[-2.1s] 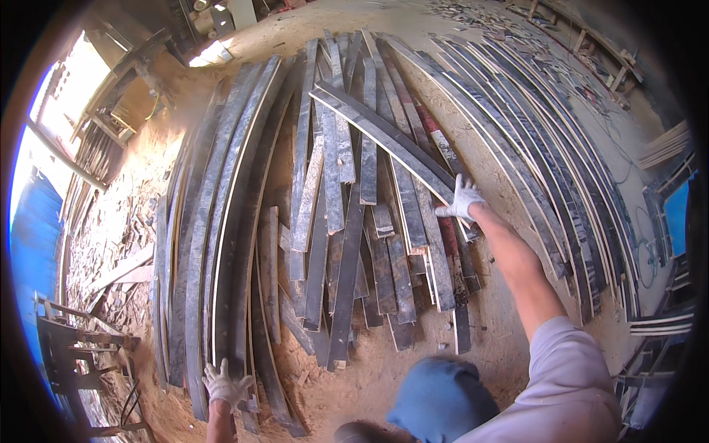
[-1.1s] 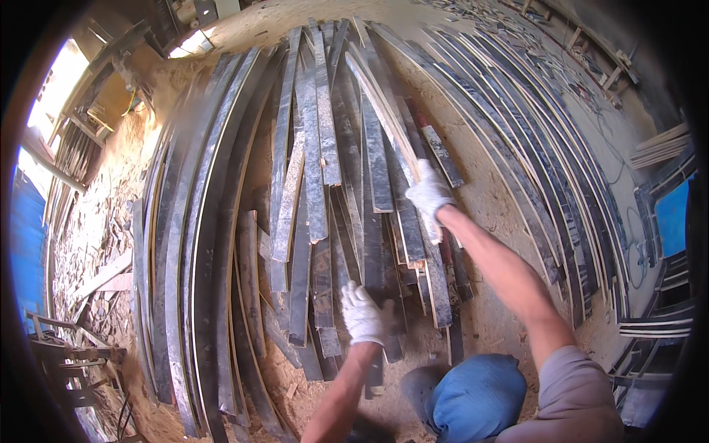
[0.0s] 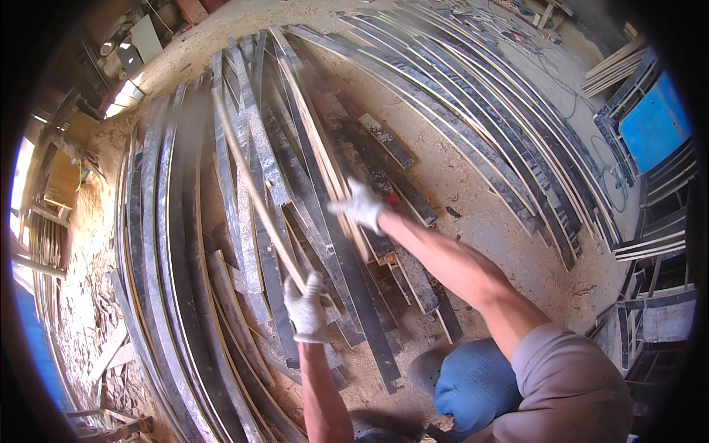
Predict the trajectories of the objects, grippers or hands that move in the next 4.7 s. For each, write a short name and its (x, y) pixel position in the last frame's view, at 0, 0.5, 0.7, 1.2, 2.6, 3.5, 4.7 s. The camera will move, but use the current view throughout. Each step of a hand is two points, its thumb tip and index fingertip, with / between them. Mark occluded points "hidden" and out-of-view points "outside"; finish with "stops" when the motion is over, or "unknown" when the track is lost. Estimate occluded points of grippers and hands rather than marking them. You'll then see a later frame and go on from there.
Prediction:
bundle of plywood strips: (327, 161) (332, 235) (340, 249) (341, 264) hidden hidden hidden
left hand: (317, 271)/(307, 271) (397, 331)/(391, 317) (418, 358)/(401, 343) (415, 368)/(399, 351) unknown
right hand: (329, 206)/(355, 174) (370, 294)/(375, 269) (365, 253)/(386, 229) (391, 255)/(398, 246) unknown

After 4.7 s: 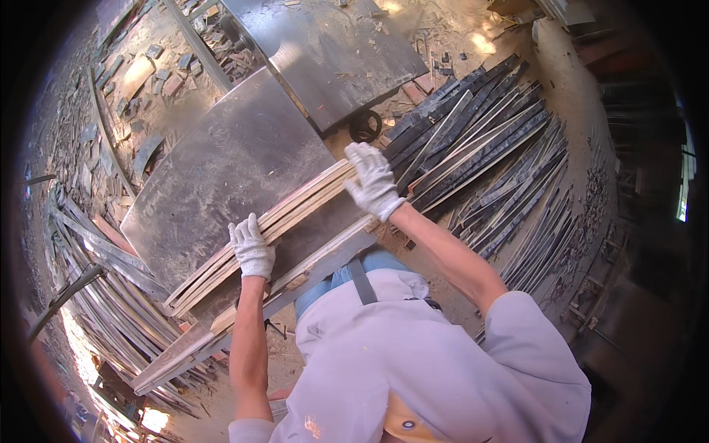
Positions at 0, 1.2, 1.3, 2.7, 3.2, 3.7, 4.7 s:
bundle of plywood strips: (277, 224) (278, 225) (278, 225) (279, 223) (277, 222) (273, 218) (278, 198)
sliding saw table with fence: (238, 188) (238, 188) (238, 188) (238, 188) (238, 188) (237, 176) (228, 155)
left hand: (277, 240)/(252, 213) (277, 240)/(251, 208) (277, 240)/(251, 207) (271, 242)/(251, 208) (266, 243)/(250, 210) (276, 234)/(250, 206) (267, 218)/(244, 195)
right hand: (346, 182)/(350, 146) (354, 180)/(368, 149) (358, 176)/(371, 146) (366, 196)/(370, 169) (314, 222)/(308, 176) (313, 198)/(304, 183) (310, 186)/(301, 167)

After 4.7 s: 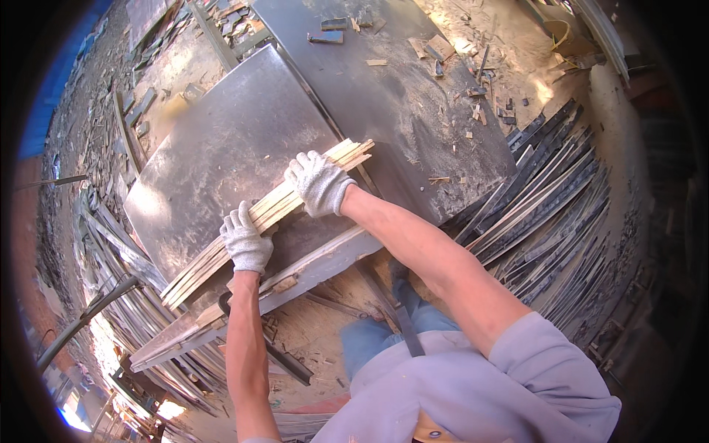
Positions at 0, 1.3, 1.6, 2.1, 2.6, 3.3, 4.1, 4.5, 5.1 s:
bundle of plywood strips: (275, 208) (273, 196) (255, 226) (232, 238) (234, 8) (403, 234) (415, 238) (405, 241) (398, 225)
sliding saw table with fence: (238, 166) (239, 157) (234, 175) (269, 227) (269, 227) (269, 227) (269, 227) (268, 209) (255, 191)
left hand: (267, 229)/(244, 202) (269, 215)/(246, 193) (277, 225)/(258, 205) (283, 213)/(284, 247) (279, 130)/(229, 126) (380, 268)/(365, 239) (346, 279)/(335, 271) (339, 270)/(331, 270) (329, 260)/(323, 260)
right hand: (306, 198)/(297, 177) (305, 193)/(294, 160) (317, 201)/(305, 171) (354, 224)/(360, 192) (345, 52)/(310, 72) (498, 146)/(478, 158) (483, 210)/(495, 197) (488, 188)/(479, 178) (486, 174)/(475, 161)

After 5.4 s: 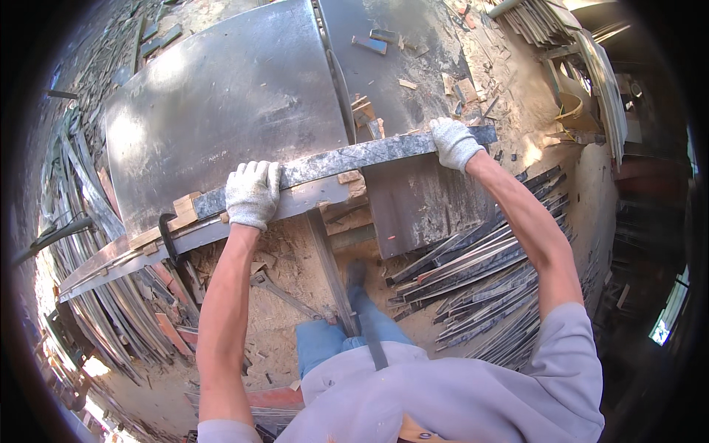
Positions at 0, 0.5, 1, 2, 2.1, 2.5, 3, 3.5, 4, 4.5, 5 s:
bundle of plywood strips: (349, 158) (347, 155) (405, 141) (418, 220) (381, 241) (339, 273) (328, 286) (331, 290) (317, 294) (325, 285) (379, 256)
sliding saw table with fence: (230, 111) (227, 108) (231, 105) (254, 205) stops
stack of medium-length plywood slats: hidden hidden (281, 171) (260, 123) (240, 129) (253, 125) stops
left hand: (275, 170)/(271, 169) (276, 166)/(273, 166) (271, 155)/(263, 159) (251, 152)/(236, 141) (238, 142)/(229, 127) (314, 280)/(310, 258) (300, 302)/(299, 279) (298, 309)/(298, 284) (285, 314)/(275, 284) (278, 321)/(266, 292) (322, 288)/(316, 248)
right hand: (443, 146)/(436, 133) (442, 141)/(437, 128) (440, 156)/(437, 142) (444, 240)/(444, 219) (412, 242)/(405, 226) (340, 279)/(334, 268) (328, 289)/(322, 277) (339, 296)/(336, 278) (338, 295)/(332, 281) (378, 290)/(379, 262) (435, 247)/(427, 224)

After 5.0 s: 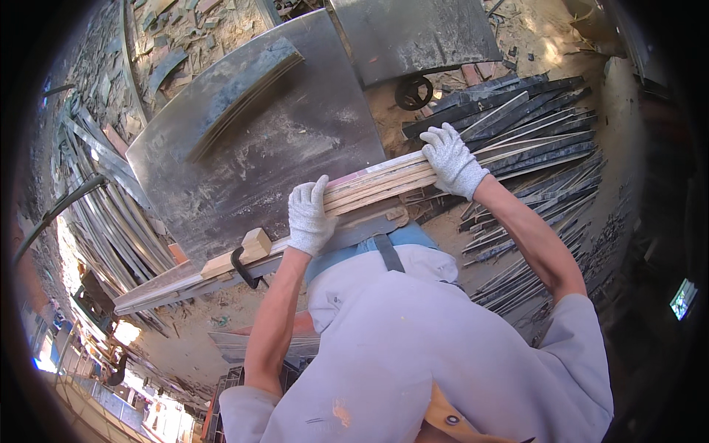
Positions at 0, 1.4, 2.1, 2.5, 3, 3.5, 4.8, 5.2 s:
bundle of plywood strips: (379, 183) (392, 189) (395, 186) (401, 180) (397, 170) (396, 168) (430, 249) (393, 279)
sliding saw table with fence: (260, 138) (260, 138) (260, 138) (260, 135) (253, 131) (257, 139) (315, 248) (324, 266)
stack of short plywood pieces: hidden hidden hidden hidden hidden hidden (367, 272) (327, 304)
left hand: (331, 214)/(321, 182) (306, 232)/(295, 194) (364, 240)/(336, 191) (364, 223)/(350, 185) (359, 215)/(345, 176) (359, 212)/(345, 174) (351, 264)/(334, 252) (367, 291)/(347, 278)
right hand: (434, 172)/(426, 152) (451, 173)/(440, 162) (454, 184)/(444, 158) (453, 164)/(443, 150) (456, 158)/(447, 135) (456, 157)/(447, 130) (438, 265)/(445, 250) (416, 275)/(407, 267)

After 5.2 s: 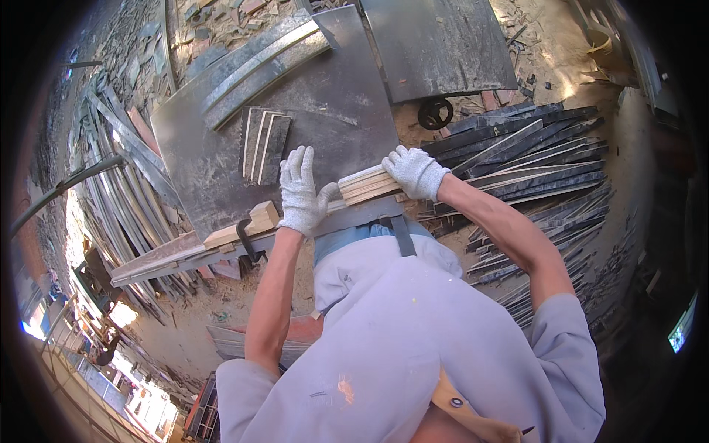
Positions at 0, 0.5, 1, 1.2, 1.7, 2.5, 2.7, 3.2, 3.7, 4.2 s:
bundle of plywood strips: (374, 182) (378, 178) (381, 171) (381, 163) (388, 147) (386, 117) (385, 134) (408, 243) (375, 275) (343, 274)
sliding saw table with fence: (282, 131) (284, 125) (294, 118) (291, 120) (287, 124) (291, 114) (292, 127) (324, 229) (341, 285) (331, 267)
stack of short plywood pieces: (264, 146) (264, 146) (264, 146) (264, 146) (264, 146) (264, 146) (264, 146) (264, 146) (264, 146) (314, 263)
left hand: (337, 189)/(308, 148) (376, 213)/(362, 166) (373, 206)/(365, 163) (375, 199)/(367, 158) (379, 192)/(374, 151) (371, 166)/(366, 128) (380, 183)/(372, 139) (407, 275)/(403, 243) (382, 302)/(370, 285) (341, 284)/(295, 269)
right hand: (405, 181)/(393, 164) (399, 185)/(392, 166) (380, 198)/(379, 230) (380, 191)/(374, 219) (384, 183)/(375, 209) (372, 151)/(365, 172) (381, 170)/(376, 195) (451, 265)/(445, 274) (410, 297)/(411, 296) (355, 280)/(356, 268)

